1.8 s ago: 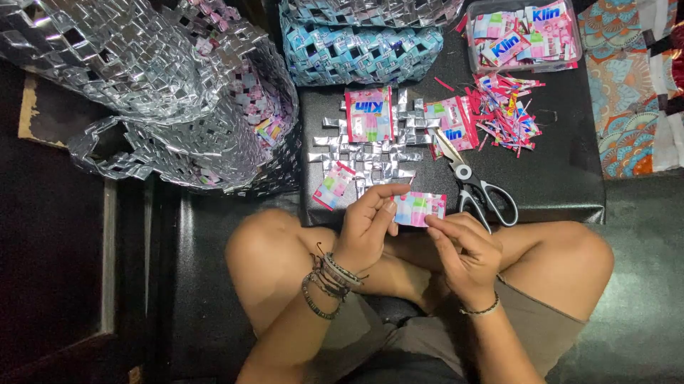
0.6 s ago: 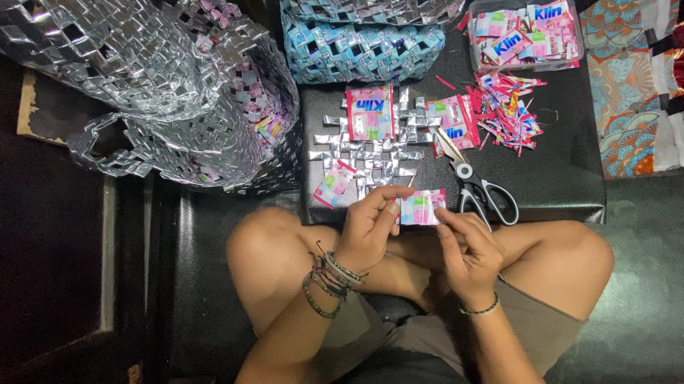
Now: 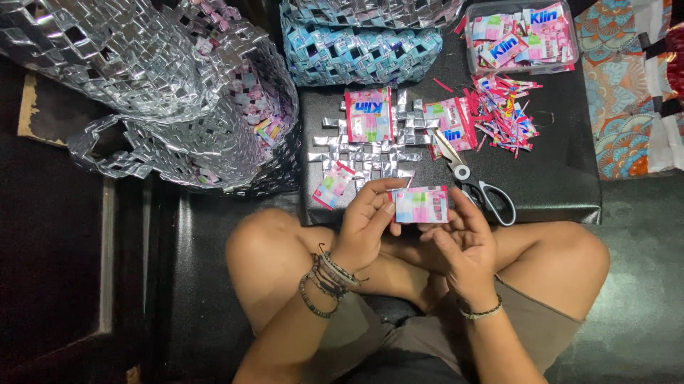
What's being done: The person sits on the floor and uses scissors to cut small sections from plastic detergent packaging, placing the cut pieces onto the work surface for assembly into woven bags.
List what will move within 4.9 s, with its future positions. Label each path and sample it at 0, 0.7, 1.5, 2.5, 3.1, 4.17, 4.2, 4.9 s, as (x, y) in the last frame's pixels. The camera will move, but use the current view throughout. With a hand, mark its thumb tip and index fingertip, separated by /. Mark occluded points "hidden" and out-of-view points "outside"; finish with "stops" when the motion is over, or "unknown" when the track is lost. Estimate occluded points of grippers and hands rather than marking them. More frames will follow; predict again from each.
black and white scissors: (468, 181) (468, 181) (468, 181) (468, 181) (468, 181) (478, 192) (478, 194) (458, 197)
pink Klin detergent sachet piece: (420, 205) (425, 221) (424, 218) (420, 211) (409, 204) (391, 199) (391, 199) (409, 216)
left hand: (392, 202)/(403, 180) (396, 209)/(410, 185) (395, 209)/(409, 185) (406, 213)/(402, 177) (412, 206)/(404, 201) (384, 201)/(384, 192) (385, 201)/(384, 192) (408, 209)/(406, 217)
right hand: (436, 233)/(457, 189) (420, 252)/(441, 192) (438, 241)/(447, 184) (440, 226)/(447, 186) (422, 232)/(441, 190) (488, 243)/(495, 196) (488, 246)/(493, 197) (431, 217)/(452, 204)

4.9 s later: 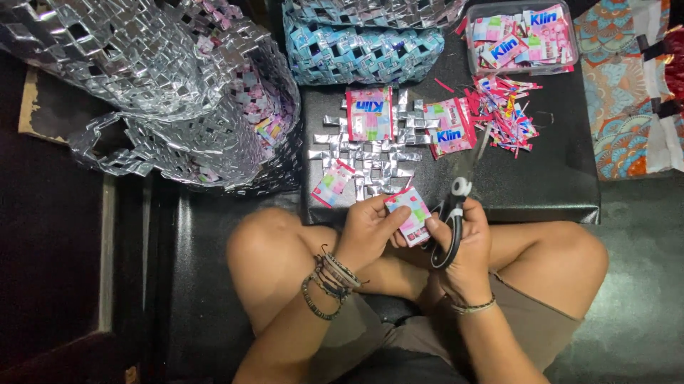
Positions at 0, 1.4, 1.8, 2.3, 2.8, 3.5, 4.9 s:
black and white scissors: (458, 196) (426, 243) (458, 200) (455, 172) stops
pink Klin detergent sachet piece: (409, 215) (383, 190) (385, 189) (396, 186) (398, 185) (398, 185) (411, 205)
left hand: (409, 208)/(407, 216) (383, 198)/(383, 199) (388, 194)/(384, 204) (380, 190)/(389, 209) (386, 192)/(398, 207) (387, 195)/(397, 209) (399, 200)/(396, 213)
right hand: (431, 217)/(453, 204) (421, 277)/(423, 241) (439, 232)/(469, 198) (460, 203)/(469, 171) (400, 211)/(430, 188) (403, 210)/(431, 183) (436, 193)/(431, 220)

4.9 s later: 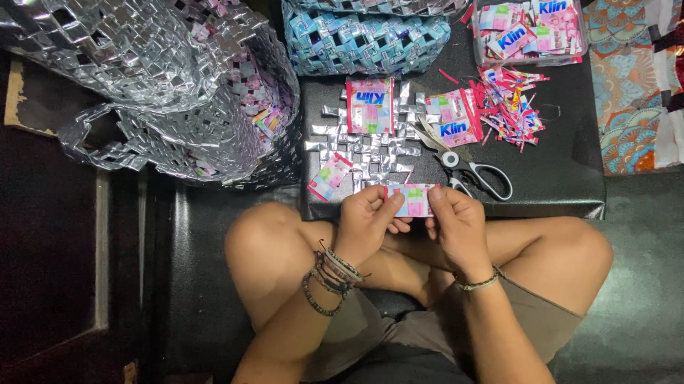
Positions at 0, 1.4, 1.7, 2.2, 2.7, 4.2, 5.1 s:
black and white scissors: (458, 169) (458, 169) (458, 169) (456, 170) (449, 221) (427, 235) (429, 234)
pink Klin detergent sachet piece: (411, 201) (406, 198) (390, 192) (390, 196) (381, 189) (377, 195) (387, 201)
left hand: (399, 196)/(397, 209) (411, 203)/(405, 203) (399, 194)/(393, 199) (397, 201)/(390, 200) (382, 196)/(382, 197) (385, 197)/(380, 200) (394, 205)/(390, 208)
right hand: (437, 189)/(431, 217) (429, 195)/(420, 209) (454, 197)/(450, 191) (468, 215)/(486, 173) (444, 261)/(444, 219) (428, 265)/(423, 234) (428, 262)/(423, 231)

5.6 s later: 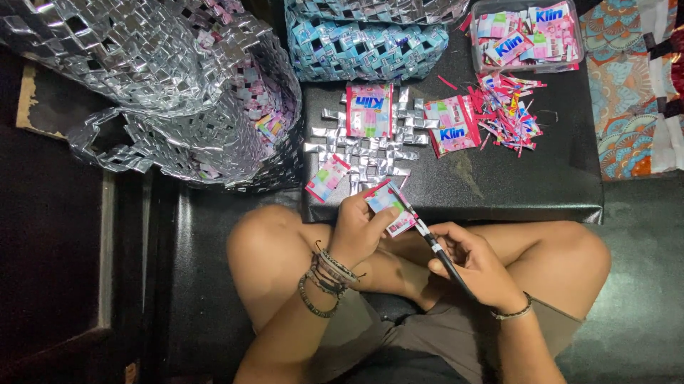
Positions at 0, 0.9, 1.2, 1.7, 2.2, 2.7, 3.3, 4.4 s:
black and white scissors: (429, 237) (427, 234) (427, 234) (440, 206) (451, 192) stops
pink Klin detergent sachet piece: (389, 208) (390, 209) (391, 210) (375, 194) (382, 181) (393, 188) stops
small pale pink wrapper cutout: hidden hidden hidden hidden hidden hidden (403, 182) (452, 161)
left hand: (395, 209)/(390, 212) (389, 196)/(391, 216) (390, 195)/(393, 215) (368, 179)/(377, 200) (358, 180)/(382, 188) (374, 188)/(391, 203) (383, 192)/(393, 216) (365, 178)/(379, 193)
right hand: (428, 264)/(424, 234) (425, 261)/(420, 232) (424, 258)/(420, 228) (435, 243)/(449, 201) (464, 220)/(471, 190) (392, 198)/(398, 186) (395, 193)/(400, 177) (413, 192)/(418, 169)

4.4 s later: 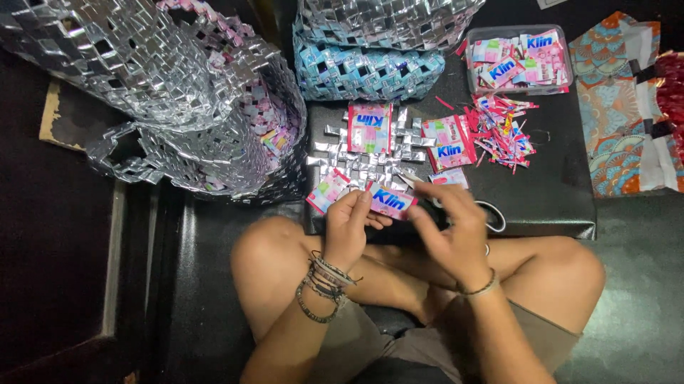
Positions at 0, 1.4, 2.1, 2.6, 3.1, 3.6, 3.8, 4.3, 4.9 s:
black and white scissors: (449, 207) (449, 207) (449, 207) (445, 205) (443, 201) (443, 211) (442, 220) (445, 241) (443, 244)
pink Klin detergent sachet piece: (390, 201) (399, 212) (392, 214) (388, 215) (390, 216) (392, 217) (391, 218) stops
left hand: (366, 194)/(379, 209) (399, 209)/(389, 215) (402, 216)/(394, 228) (394, 214)/(377, 228) (404, 213)/(379, 233) (400, 222)/(391, 227) (400, 222)/(392, 226) (400, 224)/(385, 233) (405, 230)/(402, 232)
right hand: (411, 207)/(416, 186) (401, 225)/(399, 234) (394, 239)/(387, 245) (473, 236)/(478, 199) (458, 233)/(466, 195) (469, 248)/(468, 209) (468, 257)/(458, 222) (455, 282)/(445, 240) (454, 283)/(444, 242)

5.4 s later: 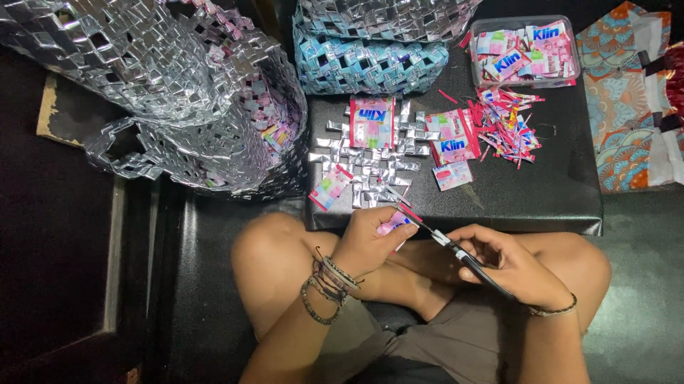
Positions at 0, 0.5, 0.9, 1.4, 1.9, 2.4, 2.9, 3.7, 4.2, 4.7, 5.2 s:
black and white scissors: (449, 243) (448, 243) (444, 241) (454, 231) (458, 203) (460, 202) (460, 202) (460, 202) (460, 202) (458, 199) (458, 208)
pink Klin detergent sachet piece: (398, 223) (397, 223) (397, 224) (398, 221) (395, 211) (413, 217) (419, 217) (411, 212) (396, 210) stops
left hand: (409, 229)/(404, 232) (408, 229)/(412, 222) (410, 230)/(409, 228) (407, 227)/(400, 231) (404, 222)/(401, 218) (415, 221)/(418, 233) (411, 219)/(423, 227) (405, 229)/(417, 212) (397, 211)/(399, 231) (397, 206)/(386, 231) (403, 207)/(381, 229)
right hand: (460, 277)/(448, 244) (458, 275)/(446, 244) (455, 275)/(443, 244) (460, 265)/(455, 231) (475, 233)/(478, 201) (438, 229)/(434, 215) (440, 222)/(441, 221) (426, 222)/(440, 212) (397, 233)/(392, 228) (470, 227)/(476, 200) (473, 241)/(478, 206)

